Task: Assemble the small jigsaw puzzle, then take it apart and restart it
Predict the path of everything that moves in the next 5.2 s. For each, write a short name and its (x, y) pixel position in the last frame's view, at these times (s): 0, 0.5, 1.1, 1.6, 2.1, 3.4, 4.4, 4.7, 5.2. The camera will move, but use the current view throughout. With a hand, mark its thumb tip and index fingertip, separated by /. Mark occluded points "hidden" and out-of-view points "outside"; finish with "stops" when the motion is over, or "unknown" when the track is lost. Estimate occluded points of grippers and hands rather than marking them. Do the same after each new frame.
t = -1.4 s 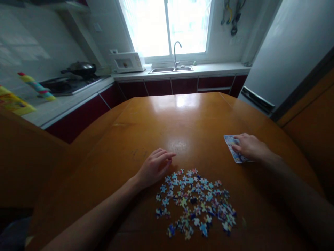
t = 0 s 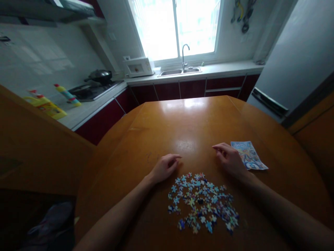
left hand: (178, 163)/(181, 160) (179, 188)/(174, 183) (179, 163)/(181, 163) (179, 162)/(182, 152) (180, 162)/(182, 152) (180, 163)/(182, 152) (180, 161)/(183, 153) (184, 168)/(187, 165) (184, 174)/(180, 173)
right hand: (217, 151)/(213, 149) (217, 152)/(212, 151) (215, 154)/(210, 153) (209, 159)/(204, 153) stops

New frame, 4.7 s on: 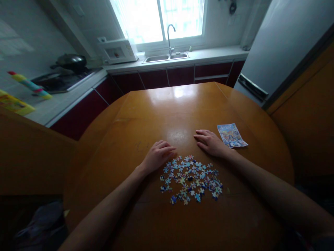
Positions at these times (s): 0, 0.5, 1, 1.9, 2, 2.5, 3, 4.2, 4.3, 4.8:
light blue puzzle piece: hidden hidden hidden (172, 157) (172, 157) (173, 154) (178, 142) (197, 136) stops
left hand: (173, 152)/(176, 150) (173, 158)/(170, 158) (166, 164)/(165, 165) (172, 158)/(170, 160) (172, 156)/(170, 158) (171, 156)/(171, 156) (177, 145)/(177, 144) (173, 135)/(175, 137) (170, 135)/(173, 137) (167, 139)/(170, 143)
right hand: (198, 143)/(193, 137) (198, 143)/(193, 137) (198, 143)/(193, 138) (198, 143)/(193, 138) (198, 143)/(193, 137) (198, 143)/(193, 138) (199, 140)/(194, 136) (200, 135)/(198, 135) stops

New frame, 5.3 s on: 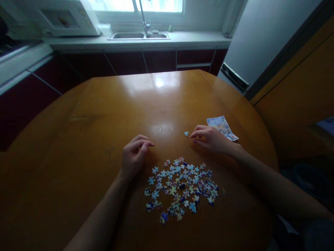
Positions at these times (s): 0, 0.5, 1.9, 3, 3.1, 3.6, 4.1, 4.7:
light blue puzzle piece: hidden hidden hidden hidden hidden (178, 146) (165, 136) (160, 138)
left hand: (148, 143)/(153, 148) (151, 143)/(155, 148) (157, 144)/(160, 149) (158, 145)/(161, 149) (158, 145)/(161, 149) (165, 149)/(164, 143) (166, 139)/(164, 136) (156, 136)/(156, 133)
right hand: (194, 141)/(191, 141) (192, 151)/(189, 153) (179, 165)/(177, 170) (180, 170)/(175, 170) (180, 171)/(175, 170) (176, 148)/(183, 148) (162, 135)/(167, 139) (171, 132)/(170, 132)

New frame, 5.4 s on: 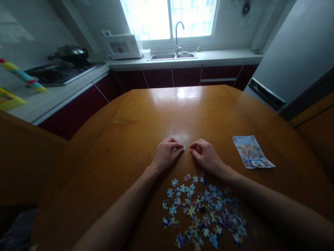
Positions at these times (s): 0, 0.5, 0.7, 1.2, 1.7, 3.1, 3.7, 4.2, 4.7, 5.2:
left hand: (184, 149)/(184, 149) (182, 148)/(184, 148) (182, 148)/(184, 148) (182, 149)/(184, 148) (182, 149)/(184, 148) (180, 146)/(180, 144) (178, 148)/(179, 147) stops
right hand: (193, 151)/(190, 151) (184, 188)/(186, 190) (185, 189)/(184, 191) (194, 149)/(192, 148) (199, 146)/(197, 149) (214, 147)/(211, 148) (189, 168)/(186, 170) (199, 164)/(196, 166) (216, 165)/(213, 166) (195, 191)/(193, 190)

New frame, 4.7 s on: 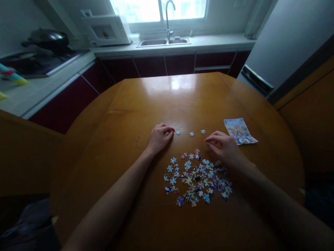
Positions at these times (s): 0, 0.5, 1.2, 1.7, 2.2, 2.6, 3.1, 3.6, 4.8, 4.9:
light blue puzzle piece: hidden hidden hidden hidden hidden (205, 145) (205, 139) (207, 133) hidden hidden
left hand: (172, 132)/(174, 132) (172, 131)/(174, 131) (172, 130)/(174, 131) (172, 130)/(174, 131) (172, 130)/(174, 131) (176, 133)/(177, 132) (177, 134)/(178, 133) (179, 134)/(181, 133) stops
right hand: (207, 143)/(205, 144) (190, 165)/(189, 165) (211, 146)/(209, 147) (214, 149)/(211, 150) (206, 161)/(203, 160) (207, 146)/(206, 145) (206, 141)/(207, 138) (209, 134)/(209, 132) (203, 133)/(198, 133) (203, 133)/(198, 133)

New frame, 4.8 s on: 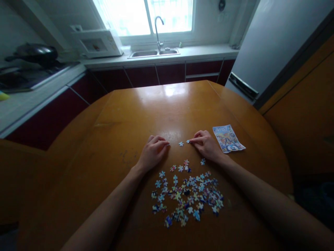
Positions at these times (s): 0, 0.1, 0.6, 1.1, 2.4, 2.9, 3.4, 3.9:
light blue puzzle piece: (181, 144) (181, 144) (181, 143) (181, 142) (184, 142) (185, 143) (185, 142) (188, 141)
left hand: (168, 146)/(170, 145) (169, 146)/(170, 146) (180, 145)/(178, 143) (181, 145)/(181, 144) (184, 143)/(184, 144) (184, 143)/(185, 144) (184, 142)/(186, 144) (184, 144)/(191, 144)

